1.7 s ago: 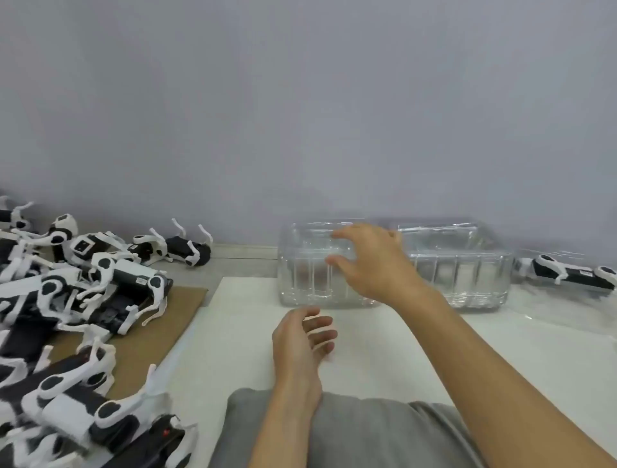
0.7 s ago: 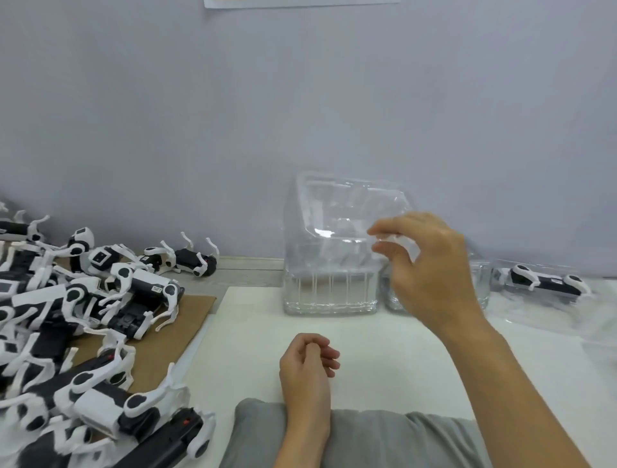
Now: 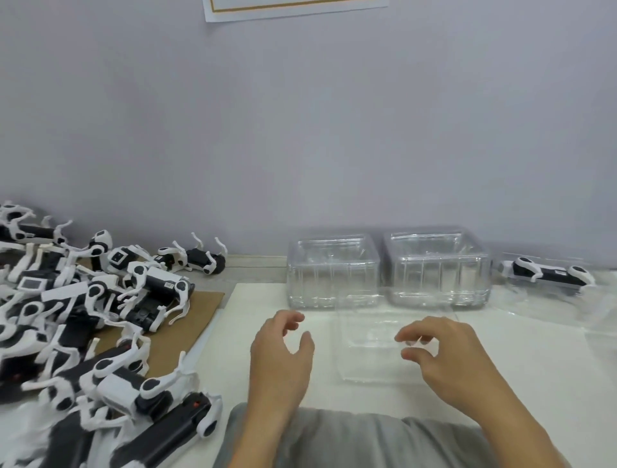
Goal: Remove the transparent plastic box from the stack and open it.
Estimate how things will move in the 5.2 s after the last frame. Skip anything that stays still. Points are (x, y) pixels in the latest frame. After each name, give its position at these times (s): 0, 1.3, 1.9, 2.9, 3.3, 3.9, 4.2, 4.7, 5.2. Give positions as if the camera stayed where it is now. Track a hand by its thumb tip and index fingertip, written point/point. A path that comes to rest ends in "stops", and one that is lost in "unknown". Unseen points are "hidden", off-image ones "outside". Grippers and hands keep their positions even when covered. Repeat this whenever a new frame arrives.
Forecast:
transparent plastic box: (390, 345) (392, 338) (392, 338) (373, 360) (373, 360) (366, 361) stops
black and white toy robot dog: (169, 431) (236, 337) (386, 298) (366, 300) (363, 312) (363, 317) (364, 317) (365, 318) (363, 326)
left hand: (304, 329)/(304, 317) (217, 287)/(227, 291) (354, 288)/(368, 276) (333, 329)/(336, 289) (334, 330)/(338, 290) (334, 303)/(331, 296) (333, 302)/(331, 293) (333, 302)/(331, 293) (334, 314)/(329, 294)
right hand: (401, 352)/(394, 345) (397, 329)/(388, 323) (378, 308)/(385, 262) (370, 309)/(362, 289) (369, 325)/(359, 301) (368, 323)/(353, 306) (370, 324)/(356, 311) (373, 324)/(362, 316) (368, 329)/(358, 321)

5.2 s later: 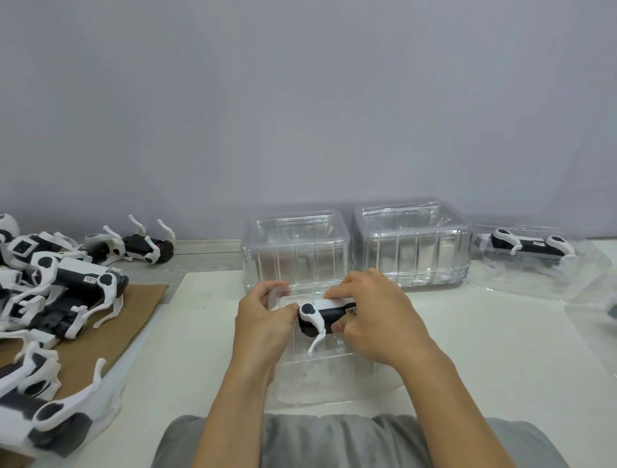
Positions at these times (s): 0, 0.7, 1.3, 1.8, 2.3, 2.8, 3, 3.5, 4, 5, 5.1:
transparent plastic box: (333, 363) (338, 356) (339, 354) (370, 350) (603, 323) stops
black and white toy robot dog: (330, 317) (312, 323) (341, 319) (376, 316) outside stops
left hand: (297, 302)/(292, 280) (294, 309)/(290, 282) (294, 305)/(291, 281) (297, 280)/(290, 309) (301, 289)/(318, 295) (303, 267)/(311, 257) (312, 252)/(304, 220) (312, 260)/(307, 254) (303, 254)/(301, 254) (311, 238)/(313, 241) (311, 236)/(312, 239)
right hand: (337, 318)/(325, 310) (310, 308)/(302, 316) (351, 301)/(345, 305) (387, 295)/(377, 275) (364, 278)/(358, 256) (387, 283)/(384, 263) (398, 281)/(394, 262) (426, 278)/(420, 261) (393, 280)/(390, 274) (333, 269)/(330, 267) (332, 272)/(329, 269)

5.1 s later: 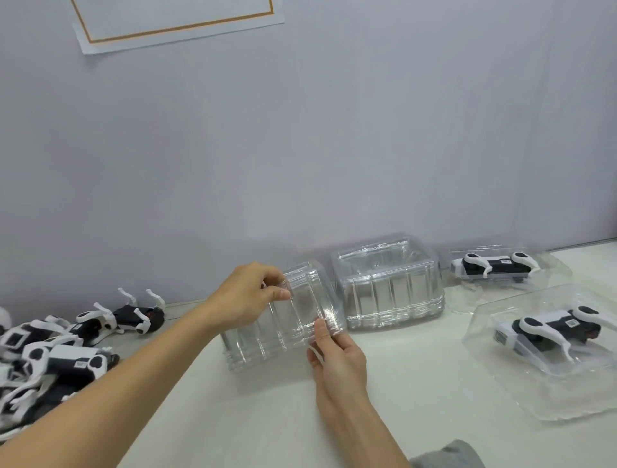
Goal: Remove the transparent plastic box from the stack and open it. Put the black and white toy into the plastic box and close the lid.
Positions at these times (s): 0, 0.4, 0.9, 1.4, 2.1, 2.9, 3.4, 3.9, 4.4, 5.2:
transparent plastic box: hidden hidden (280, 309) (278, 269) (221, 281) (324, 331) (305, 387) (293, 409) stops
black and white toy robot dog: outside outside outside outside outside outside outside (146, 429) (257, 318) (290, 310)
stack of transparent plastic boxes: (283, 316) (282, 315) (282, 319) (283, 323) (257, 311) (226, 320) stops
left hand: (288, 292)/(288, 296) (285, 290)/(287, 292) (285, 288)/(288, 291) (264, 256)/(270, 262) (227, 276)/(240, 265) (142, 377)/(144, 366) (100, 462)/(124, 443) (102, 404)/(156, 367) (256, 348)/(297, 350) (244, 300)/(246, 275)
right hand: (312, 324)/(310, 321) (311, 324)/(309, 325) (315, 323)/(309, 330) (320, 330)/(310, 333) (308, 306)/(300, 332) (376, 338)/(377, 340) (362, 363)/(367, 367) (371, 305)/(370, 287) (283, 299)/(269, 352) (295, 332)/(281, 312)

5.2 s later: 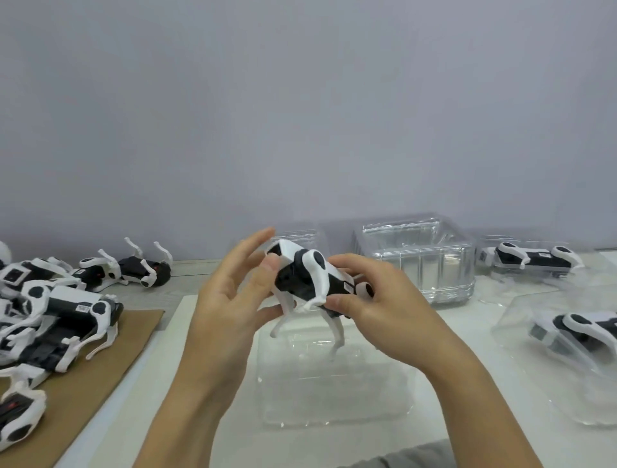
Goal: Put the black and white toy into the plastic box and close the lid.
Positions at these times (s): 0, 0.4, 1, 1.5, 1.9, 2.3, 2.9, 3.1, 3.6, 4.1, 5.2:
black and white toy robot dog: (313, 277) (299, 285) (295, 291) (304, 318) (313, 326) (305, 325) (306, 327) (306, 328) (305, 329) (306, 330) (305, 343)
left hand: (279, 253)/(280, 227) (284, 276)/(285, 261) (279, 316)/(287, 293) (279, 323)/(290, 301) (289, 305)/(293, 295) (286, 304)/(290, 303) (281, 304)/(287, 304) (280, 306)/(286, 306) (279, 307)/(286, 303) (282, 310)/(287, 307) (277, 334)/(285, 306)
right hand: (323, 299)/(311, 275) (306, 298)/(307, 275) (316, 303)/(309, 292) (322, 326)/(302, 312) (333, 333)/(310, 315) (314, 328)/(299, 315) (310, 332)/(296, 315) (312, 335)/(300, 321) (307, 333)/(299, 321) (309, 333)/(298, 323) (310, 335)/(293, 328)

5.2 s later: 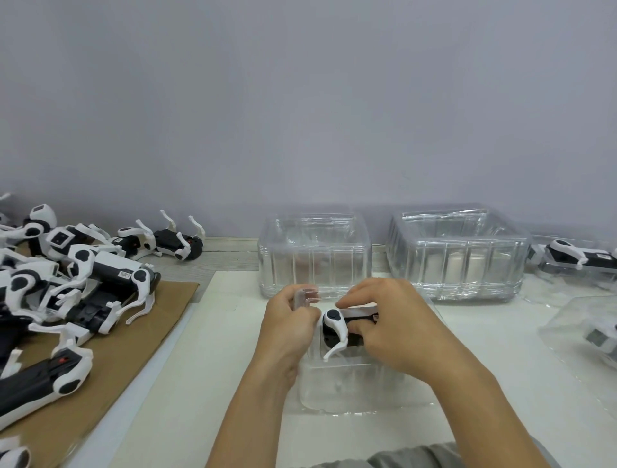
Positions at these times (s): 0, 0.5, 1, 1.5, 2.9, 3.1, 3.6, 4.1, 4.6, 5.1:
transparent plastic box: (364, 365) (368, 364) (363, 359) (360, 355) (344, 364) (346, 362) (353, 365) (360, 357) (371, 351) (375, 317)
black and white toy robot dog: (351, 326) (345, 326) (363, 326) (378, 320) (345, 329) (350, 329) (339, 331) (357, 329) (366, 330) (373, 312)
left hand: (312, 316)/(322, 289) (313, 319)/(321, 290) (312, 312)/(321, 288) (405, 306)/(404, 290) (297, 292)/(307, 284) (295, 309)/(312, 287) (295, 296)/(316, 286) (325, 300)/(324, 286) (402, 394)/(382, 308) (398, 369)/(382, 284)
right hand: (348, 319)/(331, 311) (326, 323)/(325, 321) (378, 301)/(375, 283) (398, 310)/(400, 311) (360, 316)/(361, 307) (362, 314)/(364, 306) (310, 337)/(307, 310) (384, 309)/(386, 276) (385, 305)/(388, 276) (395, 290)/(401, 261)

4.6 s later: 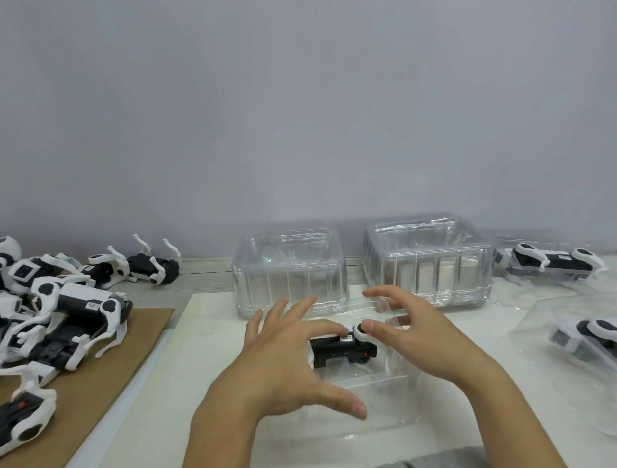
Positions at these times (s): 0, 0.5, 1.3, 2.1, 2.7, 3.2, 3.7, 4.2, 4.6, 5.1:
transparent plastic box: (345, 369) (347, 334) (345, 307) (344, 262) (251, 264) (260, 261) (269, 262) (275, 263) (312, 284) (316, 286)
black and white toy robot dog: (339, 347) (345, 329) (342, 295) (329, 264) (262, 250) (274, 253) (280, 255) (287, 259) (322, 279) (327, 281)
left hand: (373, 412)/(354, 324) (370, 386)/(354, 300) (363, 364)/(353, 283) (360, 325)/(330, 252) (213, 262)/(268, 268) (219, 264)/(275, 262) (226, 266)/(276, 262) (236, 266)/(286, 268) (277, 268)/(317, 269) (293, 273)/(318, 274)
right hand: (358, 320)/(360, 290) (365, 305)/(371, 275) (366, 290)/(378, 255) (441, 244)/(417, 221) (303, 285)/(294, 273) (301, 293)/(300, 274) (301, 298)/(301, 282) (320, 282)/(314, 291) (339, 252)/(343, 228) (345, 250)/(347, 232)

